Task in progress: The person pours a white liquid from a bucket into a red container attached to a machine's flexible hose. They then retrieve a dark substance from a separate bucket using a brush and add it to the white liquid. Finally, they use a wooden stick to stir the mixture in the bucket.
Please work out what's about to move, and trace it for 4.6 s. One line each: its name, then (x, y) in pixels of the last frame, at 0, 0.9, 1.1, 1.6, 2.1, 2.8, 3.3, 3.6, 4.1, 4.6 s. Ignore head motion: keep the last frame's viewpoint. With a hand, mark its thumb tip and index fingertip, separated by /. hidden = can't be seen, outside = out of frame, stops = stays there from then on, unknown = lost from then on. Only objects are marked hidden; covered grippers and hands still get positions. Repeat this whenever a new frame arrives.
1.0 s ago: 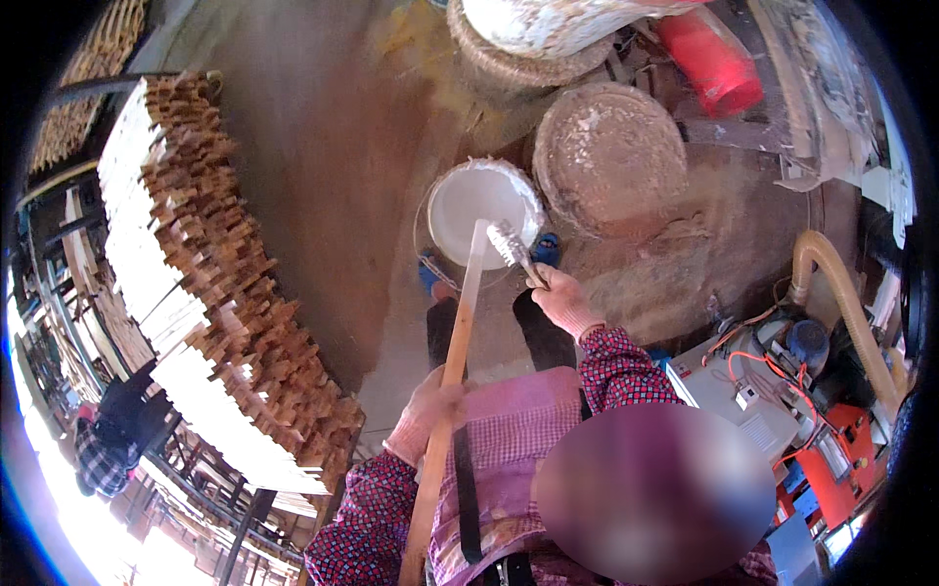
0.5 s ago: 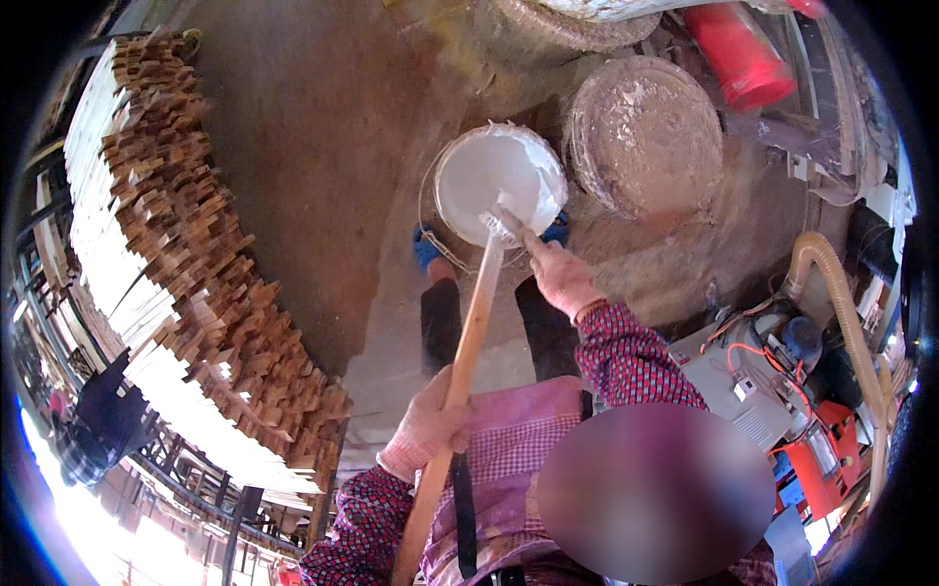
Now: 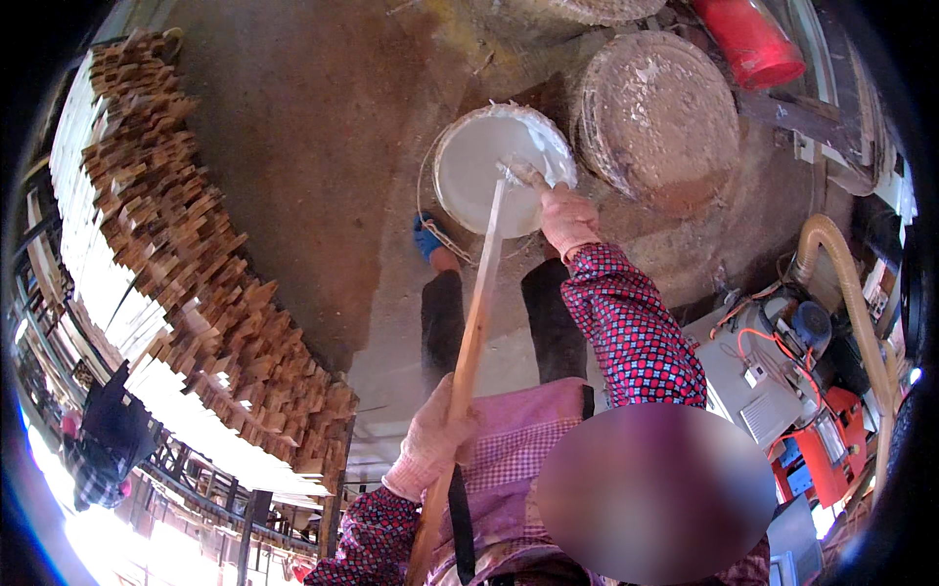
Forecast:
long wooden stick: (468, 359) (454, 348) (449, 355) (445, 358) (438, 365) (432, 365) (430, 366) (429, 390) (399, 288) (350, 245)
glue brush: (528, 179) (519, 192) (517, 213) (512, 198) (527, 192) (505, 216) (514, 200) (535, 203) (534, 214) (532, 230)
left hand: (473, 417)/(464, 383) (451, 412)/(437, 366) (447, 411)/(438, 364) (442, 409)/(427, 372) (422, 415)/(413, 386) (424, 412)/(424, 378) (420, 415)/(421, 393) (407, 457)/(416, 415) (417, 452)/(369, 374) (378, 453)/(338, 343)
right hand: (551, 204)/(538, 177) (554, 227)/(536, 196) (550, 237)/(530, 207) (548, 225)/(529, 197) (550, 206)/(543, 191) (533, 233)/(521, 213) (541, 218)/(528, 199) (548, 216)/(544, 200) (543, 227)/(547, 218) (545, 251)/(544, 249)

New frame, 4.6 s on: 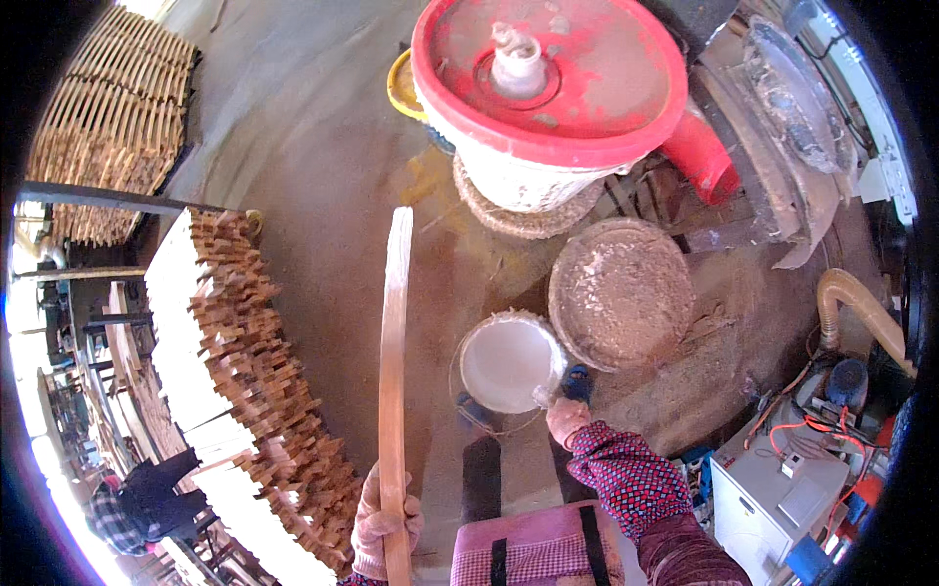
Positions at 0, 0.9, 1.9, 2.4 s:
glue brush: (546, 398) (534, 409) (549, 403) (561, 377)
right hand: (557, 414)/(558, 412) (547, 425)/(538, 415) (562, 421)/(545, 404) (572, 393)/(561, 367)

